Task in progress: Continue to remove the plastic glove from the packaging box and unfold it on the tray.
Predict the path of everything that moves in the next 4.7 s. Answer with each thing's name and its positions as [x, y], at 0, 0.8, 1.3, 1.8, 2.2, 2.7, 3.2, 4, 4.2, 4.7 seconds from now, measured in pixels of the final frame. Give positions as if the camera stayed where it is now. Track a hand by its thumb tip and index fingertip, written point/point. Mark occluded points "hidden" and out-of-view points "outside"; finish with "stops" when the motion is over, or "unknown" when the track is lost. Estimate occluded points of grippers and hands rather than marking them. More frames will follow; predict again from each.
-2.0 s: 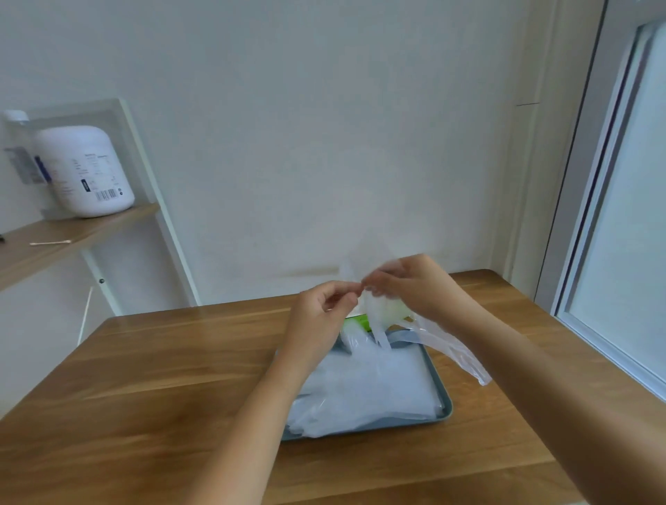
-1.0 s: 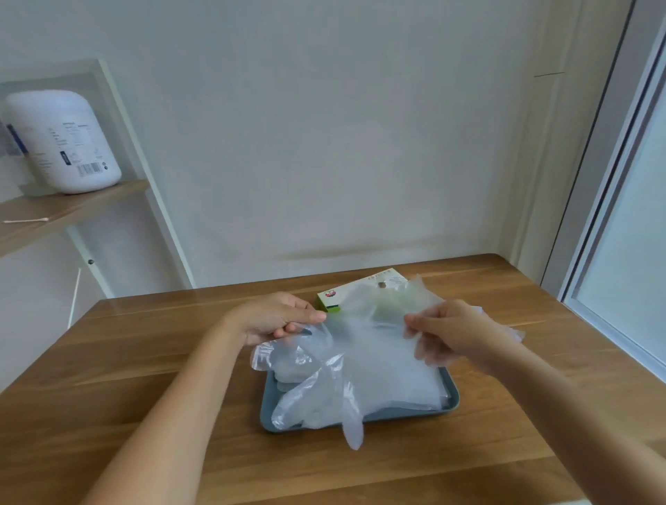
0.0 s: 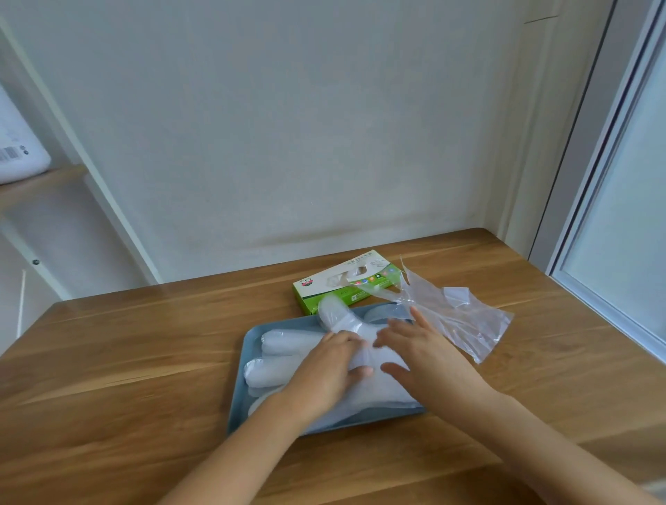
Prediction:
clear plastic glove: [354, 377] [349, 390] [349, 390] [349, 390] [349, 390] [349, 390] hidden hidden hidden hidden
clear plastic glove: [450, 312] [437, 308] [431, 292] [437, 334] [349, 339] [288, 283] [337, 368] [351, 368] [347, 367] [365, 369]
left hand: [374, 363]/[371, 335] [362, 332]/[336, 288] [427, 338]/[413, 311] [411, 315]/[402, 275] [333, 302]/[312, 304] [237, 263]/[229, 264] [292, 401]/[288, 392] [330, 312]/[341, 312] [303, 270]/[301, 307] [348, 336]/[347, 326]
right hand: [373, 364]/[365, 334] [448, 358]/[432, 310] [456, 278]/[447, 279] [423, 283]/[398, 283] [364, 294]/[372, 298] [338, 268]/[344, 261] [374, 345]/[375, 340] [407, 344]/[387, 347] [410, 344]/[391, 350] [393, 350]/[386, 351]

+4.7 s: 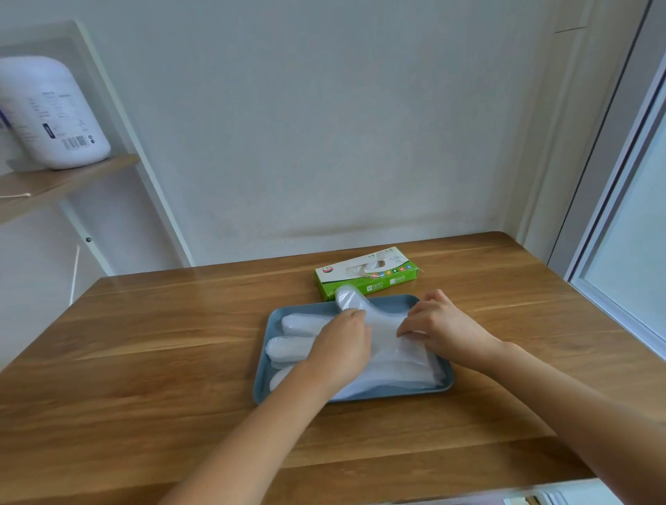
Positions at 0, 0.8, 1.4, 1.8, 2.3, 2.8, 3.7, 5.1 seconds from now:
clear plastic glove: [379, 352] [356, 354] stops
clear plastic glove: hidden hidden hidden hidden hidden hidden [362, 273] [379, 266]
left hand: [365, 319]/[364, 311] [373, 357]/[380, 342] [303, 395]/[304, 327] [308, 284]/[306, 266] [353, 280]/[342, 257] [355, 284]/[344, 257] [355, 284]/[344, 257] [361, 237]/[370, 253]
right hand: [406, 337]/[400, 337] [380, 326]/[367, 319] [410, 384]/[380, 319] [390, 273]/[386, 264] [367, 273]/[361, 270] [358, 272]/[360, 278] [365, 266]/[365, 271] [381, 227]/[372, 247]

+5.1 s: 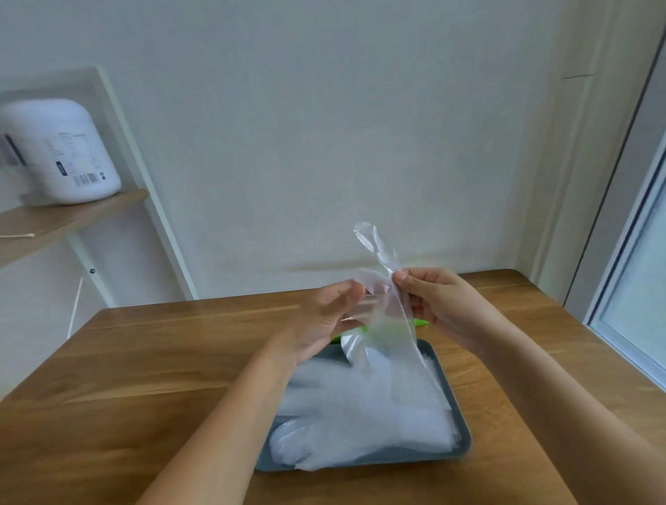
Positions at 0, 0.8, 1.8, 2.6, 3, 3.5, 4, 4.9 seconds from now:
clear plastic glove: [390, 318] [351, 361] [363, 418] [359, 388] [363, 400] stops
left hand: [372, 290]/[380, 300] [300, 300]/[315, 313] [338, 356]/[339, 372] [332, 340]/[320, 354] [319, 325]/[312, 332] [391, 406]/[390, 369] [386, 424]/[370, 352] [341, 320]/[332, 296]
right hand: [392, 274]/[382, 296] [393, 349]/[381, 323] [329, 317]/[344, 328] [404, 340]/[408, 362] [407, 355]/[418, 373] [401, 377]/[406, 360] [403, 439]/[388, 368] [367, 309]/[370, 311]

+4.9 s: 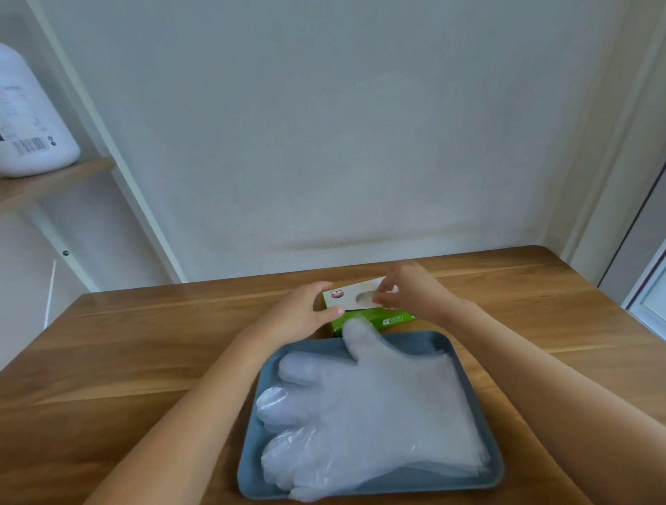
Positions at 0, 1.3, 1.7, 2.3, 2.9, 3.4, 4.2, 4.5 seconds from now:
clear plastic glove: hidden [384, 293] [374, 298] [380, 294] [404, 255] [395, 317] [359, 370] [365, 403]
left hand: [344, 308]/[334, 280] [349, 303]/[347, 281] [349, 304]/[348, 282] [350, 305]/[348, 281] [349, 304]/[347, 283] [362, 267]/[376, 283] [310, 323]/[308, 347] [305, 366]/[301, 398]
right hand: [374, 295]/[377, 297] [384, 275]/[382, 281] [368, 300]/[363, 287] [377, 288]/[377, 292] [426, 230]/[415, 231] [382, 296]/[373, 298] [415, 340]/[410, 343] [410, 368]/[413, 368]

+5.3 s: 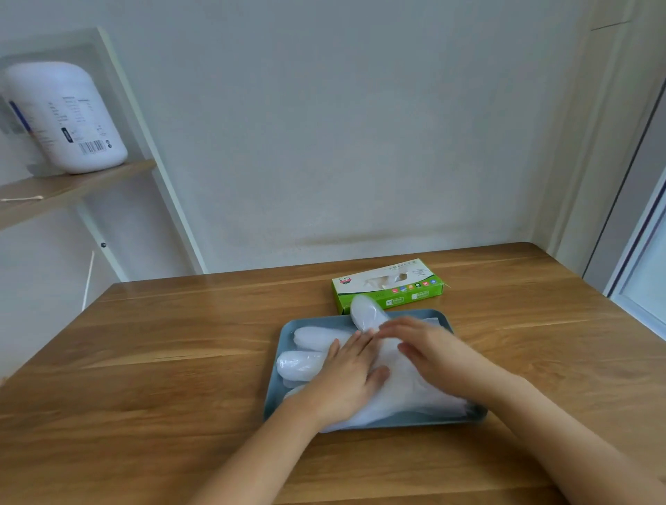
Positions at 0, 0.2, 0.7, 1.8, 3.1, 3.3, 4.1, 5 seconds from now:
clear plastic glove: hidden hidden hidden [378, 282] [377, 271] [387, 265] [407, 251] [330, 307]
left hand: [386, 363]/[380, 329] [384, 368]/[367, 326] [335, 366]/[330, 322] [348, 300]/[349, 275] [347, 301]/[348, 276] [347, 302]/[347, 276] [334, 263]/[333, 256] [319, 271]/[319, 273]
right hand: [394, 344]/[370, 323] [385, 382]/[376, 331] [395, 325]/[392, 305] [382, 276]/[381, 281] [380, 264]/[380, 259] [400, 240]/[388, 249] [406, 192]/[386, 209] [381, 285]/[364, 318]

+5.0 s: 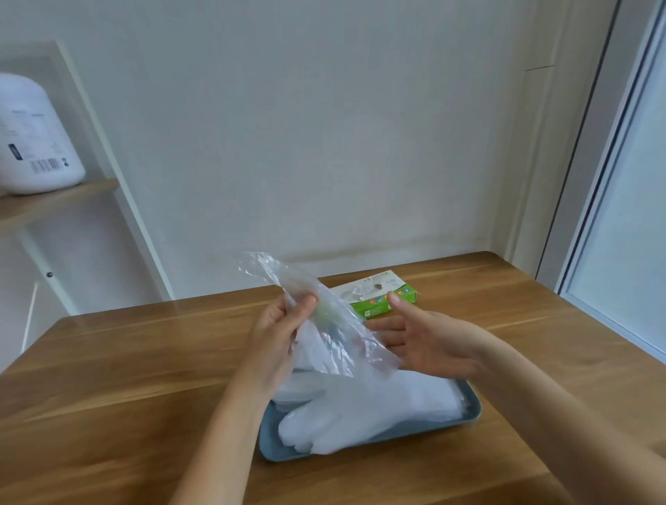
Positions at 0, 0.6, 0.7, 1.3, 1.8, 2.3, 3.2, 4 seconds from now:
clear plastic glove: [328, 323] [358, 367] [365, 382] [383, 386] [372, 384] stops
clear plastic glove: hidden hidden hidden hidden hidden hidden [357, 292] [375, 299]
left hand: [320, 286]/[312, 289] [322, 342]/[321, 347] [324, 357]/[321, 361] [382, 353]/[383, 335] [402, 412]/[367, 347] [339, 354]/[321, 316] [343, 308]/[350, 302] [349, 258]/[362, 279]
right hand: [377, 297]/[358, 332] [394, 313]/[392, 317] [399, 331]/[397, 334] [396, 342]/[393, 334] [388, 396]/[372, 353] [378, 316]/[375, 296] [361, 277]/[360, 281] [365, 258]/[367, 267]

